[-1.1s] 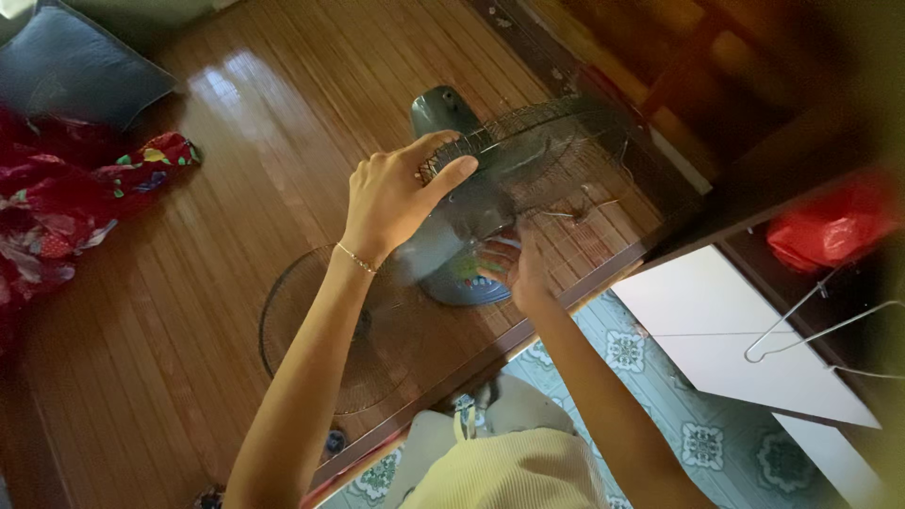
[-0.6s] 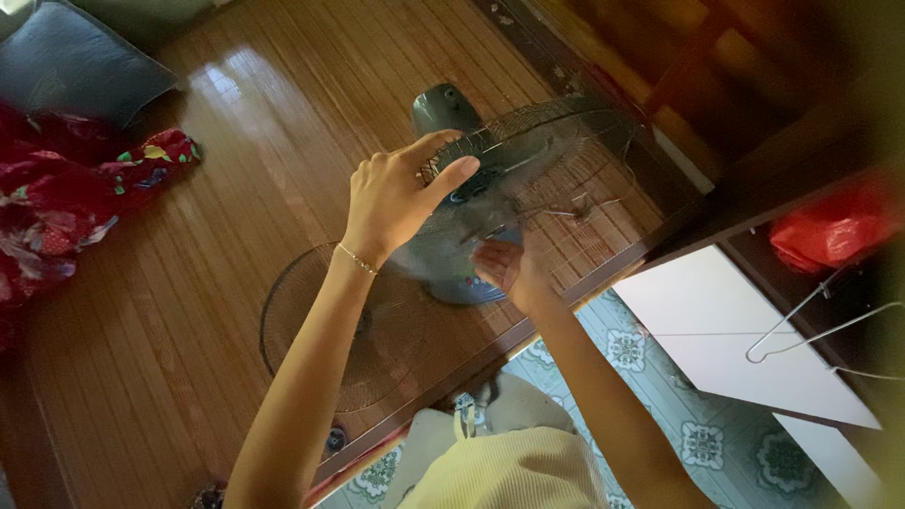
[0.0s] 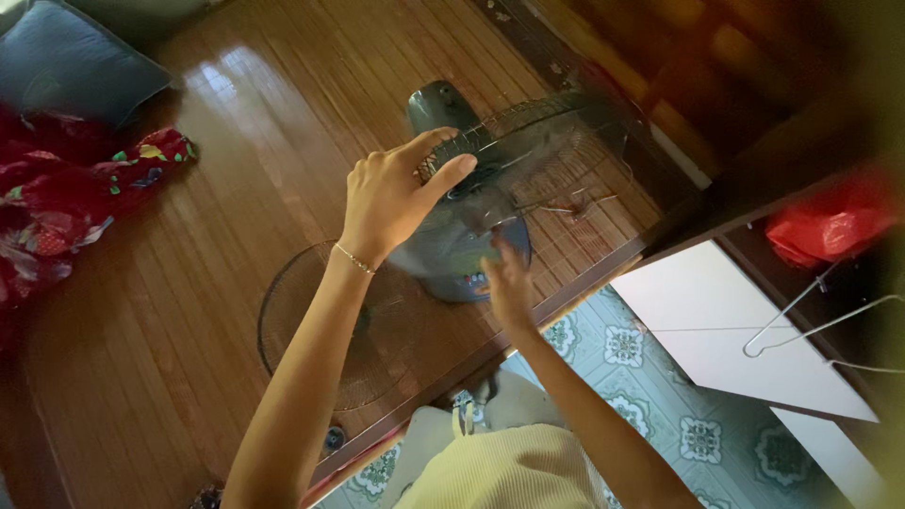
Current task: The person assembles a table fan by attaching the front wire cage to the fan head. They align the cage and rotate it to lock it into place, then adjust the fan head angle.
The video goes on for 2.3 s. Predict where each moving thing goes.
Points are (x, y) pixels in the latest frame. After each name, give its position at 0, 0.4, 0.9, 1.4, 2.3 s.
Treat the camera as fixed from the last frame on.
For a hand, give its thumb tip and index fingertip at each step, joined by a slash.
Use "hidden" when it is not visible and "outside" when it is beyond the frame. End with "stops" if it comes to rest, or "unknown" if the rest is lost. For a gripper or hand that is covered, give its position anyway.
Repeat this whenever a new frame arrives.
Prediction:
left hand: (473, 161)/(450, 135) (469, 161)/(447, 135) (466, 162)/(442, 140) (476, 169)/(446, 137) (474, 183)/(449, 144)
right hand: (484, 260)/(497, 234) (470, 275)/(497, 233) (504, 219)/(501, 215) (512, 233)/(519, 214) (480, 245)/(517, 212)

